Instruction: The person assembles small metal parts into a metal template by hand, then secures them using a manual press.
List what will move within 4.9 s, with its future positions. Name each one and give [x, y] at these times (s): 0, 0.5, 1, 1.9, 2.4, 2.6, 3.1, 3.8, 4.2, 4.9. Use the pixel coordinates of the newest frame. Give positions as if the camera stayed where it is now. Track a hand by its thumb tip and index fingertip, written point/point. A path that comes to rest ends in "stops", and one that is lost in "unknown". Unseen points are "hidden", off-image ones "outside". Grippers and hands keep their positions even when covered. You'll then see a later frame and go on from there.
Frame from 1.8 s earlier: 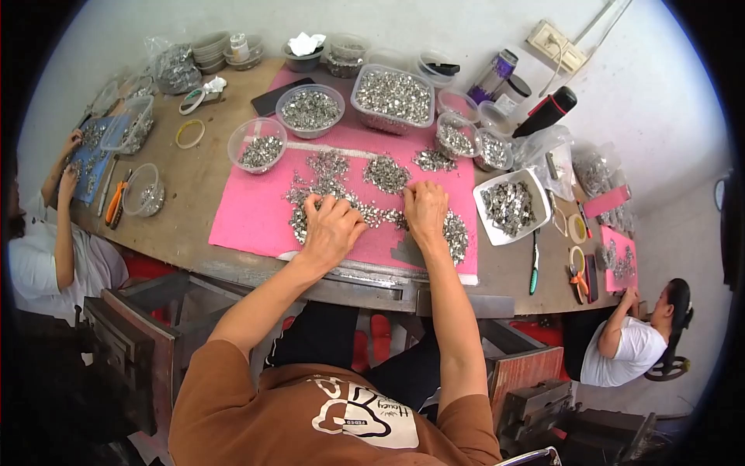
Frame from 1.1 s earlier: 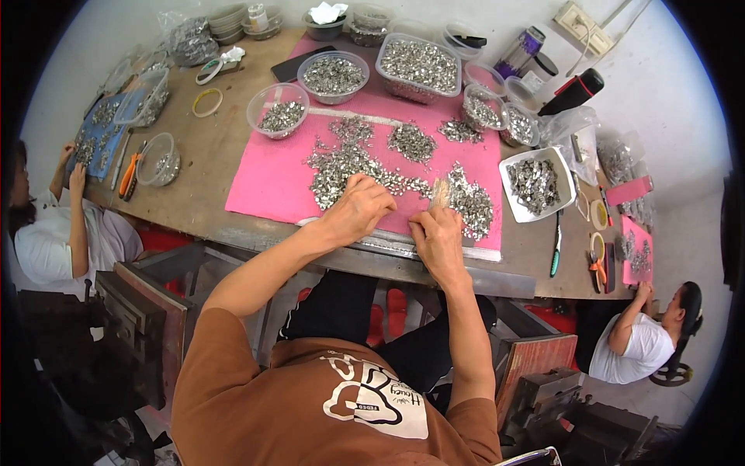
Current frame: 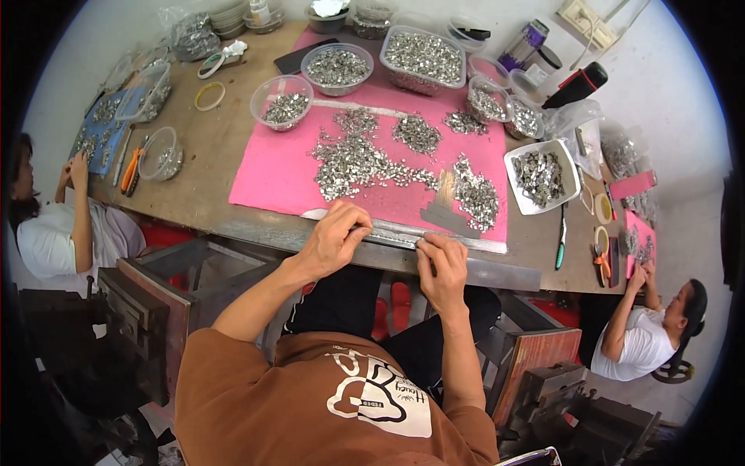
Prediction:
left hand: [365, 228]/[365, 225] [368, 234]/[368, 229] [374, 191]/[378, 176] [373, 139]/[372, 135] [389, 200]/[386, 196] [387, 199]/[383, 194] [367, 204]/[372, 200] [372, 204]/[371, 200] [371, 231]/[371, 226] [370, 235]/[371, 227]
right hand: [424, 249]/[424, 242] [431, 246]/[431, 239] [439, 159]/[441, 157] [425, 218]/[428, 215] [422, 239]/[424, 240] [419, 239]/[423, 239] [420, 243]/[423, 241] [418, 234]/[416, 227] [391, 201]/[391, 196] [396, 221]/[398, 218]

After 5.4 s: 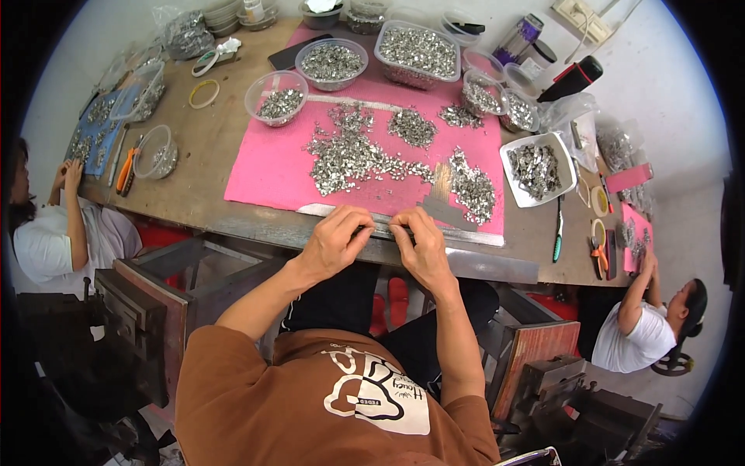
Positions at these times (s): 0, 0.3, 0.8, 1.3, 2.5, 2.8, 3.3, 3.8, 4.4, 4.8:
left hand: [368, 230]/[367, 223] [369, 229]/[369, 223] [362, 231]/[363, 219] [379, 197]/[377, 192] [378, 237]/[380, 228] [375, 237]/[379, 218] [373, 242]/[371, 229] [376, 238]/[371, 227] [376, 238]/[371, 228] [378, 224]/[374, 217]
right hand: [394, 227]/[397, 223] [393, 227]/[397, 223] [384, 230]/[387, 226] [389, 224]/[388, 218] [395, 216]/[398, 212] [393, 226]/[395, 223] [389, 235]/[390, 230] [393, 232]/[393, 225] [393, 237]/[393, 228] [396, 244]/[391, 230]

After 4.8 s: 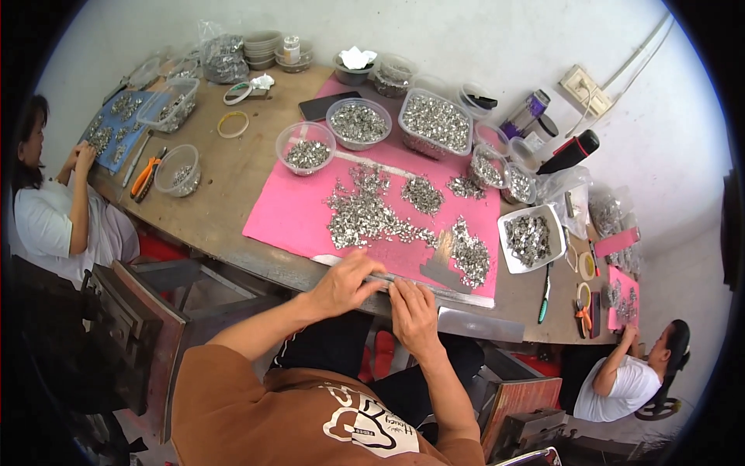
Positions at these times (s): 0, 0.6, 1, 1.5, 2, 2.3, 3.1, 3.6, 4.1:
long metal template: [381, 283] [392, 290] stops
left hand: [382, 278]/[379, 272] [389, 203]/[387, 202] [388, 201]/[389, 197] [378, 259]/[380, 256] [384, 279]/[385, 274] [388, 286]/[386, 279] [387, 293]/[391, 285] [389, 283]/[392, 277] [373, 195]/[380, 186]
right hand: [396, 299]/[393, 285] [419, 216]/[415, 209] [403, 197]/[404, 194] [404, 199]/[406, 198] [421, 259]/[425, 257] [414, 263]/[418, 261] [417, 291]/[419, 288] [407, 296]/[409, 288] [417, 262]/[421, 261]

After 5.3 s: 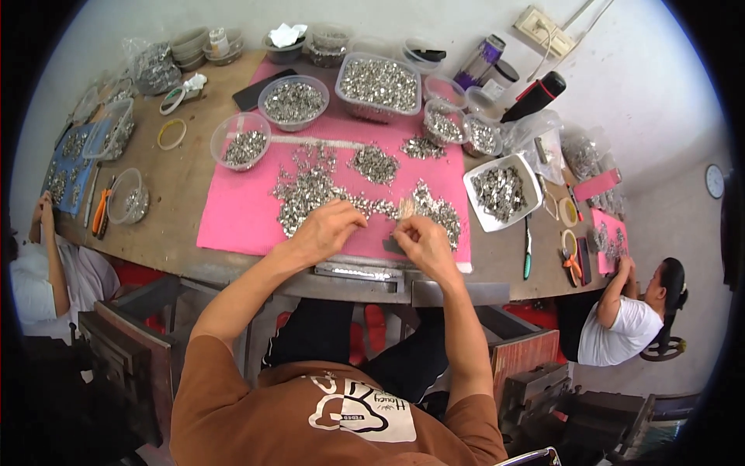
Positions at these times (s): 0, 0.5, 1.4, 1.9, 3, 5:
left hand: [353, 222]/[361, 218] [335, 236]/[347, 231] [338, 246]/[336, 240] [338, 239]/[336, 239] [344, 257]/[344, 252] [355, 233]/[354, 231]
right hand: [396, 234]/[401, 236] [398, 247]/[401, 244] [394, 272]/[396, 271] [390, 273]/[393, 271] [371, 238]/[379, 237] [374, 284]/[372, 273]

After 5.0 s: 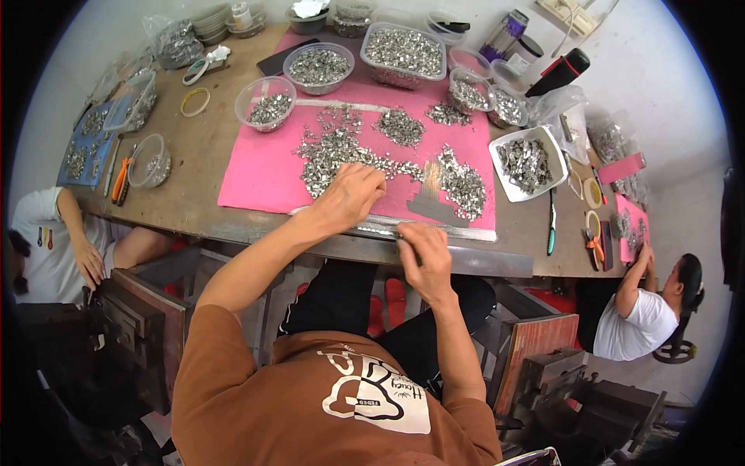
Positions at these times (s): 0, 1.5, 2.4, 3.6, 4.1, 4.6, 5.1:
long metal template: [372, 232] [396, 237] [396, 237] [396, 237] [392, 235] [390, 235] [384, 235]
left hand: [381, 193]/[380, 190] [403, 198]/[433, 168] [407, 214]/[429, 190] [414, 203]/[419, 201] [383, 220]/[382, 215] [391, 228]/[391, 225] [398, 232]/[395, 228]
right hand: [398, 245]/[397, 233] [441, 189]/[448, 157] [443, 224]/[440, 196] [434, 219]/[436, 215] [426, 228]/[431, 226] [416, 236]/[420, 234] [414, 240]/[413, 232]

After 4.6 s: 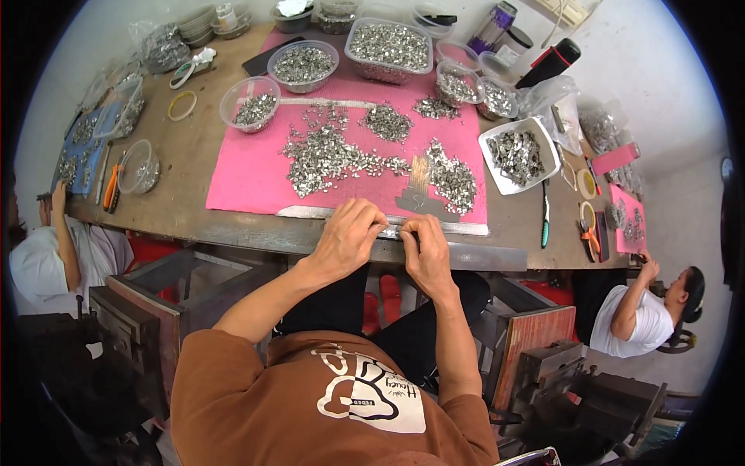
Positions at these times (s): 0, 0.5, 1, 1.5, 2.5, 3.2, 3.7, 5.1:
long metal template: [377, 233] [371, 233] [378, 232] [380, 233] [373, 233] [369, 231] [521, 322] [559, 375]
left hand: [380, 226]/[379, 222] [386, 229]/[383, 225] [386, 235]/[388, 230] [378, 240]/[384, 218] [378, 239]/[383, 215] [345, 238]/[341, 214] [489, 293]/[505, 281] [522, 393]/[557, 364]
right hand: [405, 232]/[409, 231] [403, 237]/[402, 229] [428, 222]/[427, 214] [420, 205]/[420, 199] [402, 232]/[403, 229] [414, 252]/[419, 221] [501, 348]/[525, 339] outside

